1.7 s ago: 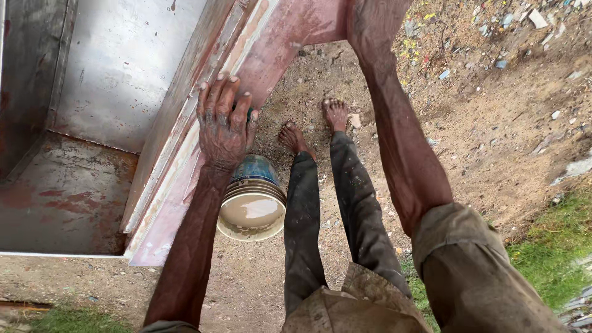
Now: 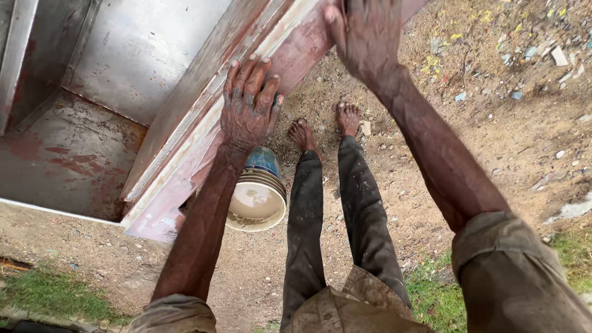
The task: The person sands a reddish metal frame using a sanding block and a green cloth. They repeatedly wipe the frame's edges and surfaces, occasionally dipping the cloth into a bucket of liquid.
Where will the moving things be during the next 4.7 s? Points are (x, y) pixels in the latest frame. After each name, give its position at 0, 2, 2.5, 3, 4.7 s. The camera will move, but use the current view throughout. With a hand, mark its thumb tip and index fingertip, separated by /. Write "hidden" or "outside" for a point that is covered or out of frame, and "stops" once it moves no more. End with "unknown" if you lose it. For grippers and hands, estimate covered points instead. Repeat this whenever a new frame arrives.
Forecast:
green cloth: hidden (220, 140) (225, 138) (229, 135) (236, 116)
left hand: (281, 95)/(277, 80) (231, 123)/(218, 115) (240, 121)/(229, 114) (232, 126)/(223, 120) (239, 118)/(221, 107)

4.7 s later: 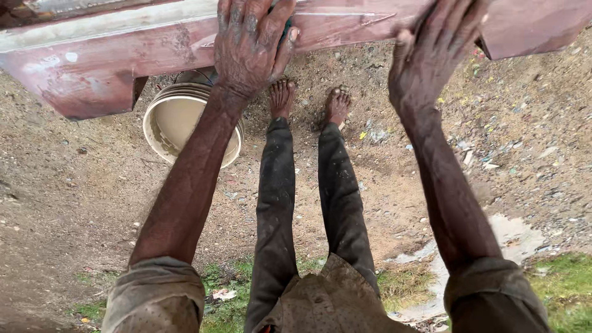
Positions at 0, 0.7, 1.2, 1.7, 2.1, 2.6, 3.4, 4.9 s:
green cloth: (288, 27) (237, 88) (205, 125) (192, 152) (201, 156) (209, 158) (293, 162) (245, 173)
dark gray sandpaper block: (423, 20) (453, 23) outside (117, 61) hidden hidden hidden (200, 46)
left hand: (284, 32)/(285, 1) (296, 36)/(297, 14) (214, 115)/(196, 99) (198, 146)/(184, 135) (207, 153)/(194, 141) (216, 155)/(202, 143) (301, 162)/(296, 147) (250, 170)/(247, 162)
right hand: (378, 37)/outside (405, 42)/outside (387, 19)/outside (126, 75)/(120, 32) (174, 48)/outside (180, 53)/outside outside (224, 90)/(186, 61)

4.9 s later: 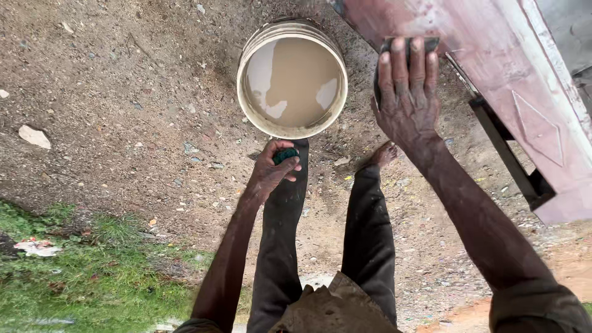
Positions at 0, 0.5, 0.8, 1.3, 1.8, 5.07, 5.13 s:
green cloth: (285, 155) (297, 96) (289, 99) (406, 106) outside (502, 136) (505, 137)
dark gray sandpaper block: (407, 50) (315, 89) (310, 84) (488, 24) (512, 10) hidden hidden
left hand: (297, 158)/(291, 147) (309, 91)/(299, 85) (306, 96)/(301, 85) (431, 105)/(430, 75) outside (506, 131)/(524, 129) (506, 132)/(528, 129)
right hand: (369, 89)/(385, 47) (308, 82)/(312, 78) (307, 89)/(315, 75) (469, 80)/(482, 43) (464, 32)/outside (535, 187)/(545, 176) (533, 183)/(546, 168)

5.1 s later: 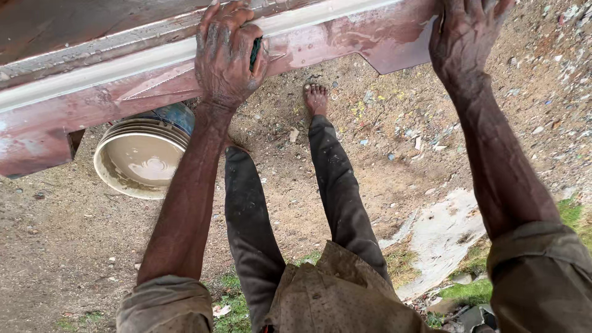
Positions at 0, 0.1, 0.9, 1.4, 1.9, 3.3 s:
green cloth: (255, 53) (256, 53) (251, 57) (255, 51) (260, 40) (246, 31)
dark gray sandpaper block: hidden hidden hidden (355, 41) (301, 48) (287, 48)
left hand: (258, 42)/(256, 29) (256, 44)/(257, 28) (255, 48)/(252, 36) (258, 50)/(252, 26) (260, 44)/(249, 15) (251, 11)/(234, 1)
right hand: (419, 5)/outside (401, 10)/outside (392, 26)/outside (348, 39)/(347, 6) (320, 59)/(314, 21) (299, 61)/(285, 24)

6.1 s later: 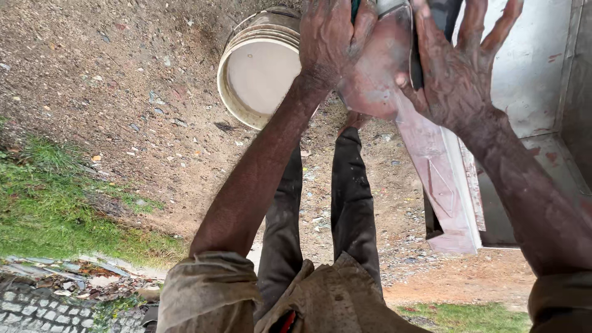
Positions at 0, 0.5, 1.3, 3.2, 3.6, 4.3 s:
dark gray sandpaper block: (437, 26) (448, 68) (454, 61) outside outside hidden
left hand: (371, 6)/outside (373, 3)/outside outside outside outside outside
right hand: (393, 79)/(421, 17) (392, 87)/(430, 21) (462, 93)/(450, 64) outside outside outside

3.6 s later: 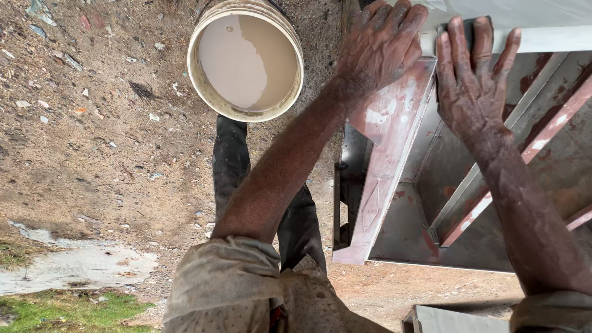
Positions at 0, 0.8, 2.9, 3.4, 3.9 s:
dark gray sandpaper block: (467, 33) hidden (471, 47) (434, 103) (403, 148)
left hand: (416, 36)/(420, 7) (418, 47)/(411, 25) (416, 56)/(402, 32) (400, 36)/(398, 19) (388, 38)/(392, 19)
right hand: (441, 71)/(445, 29) (454, 61)/(455, 17) (437, 85)/(440, 48) (425, 120)/(446, 99) (378, 151)/(399, 134)

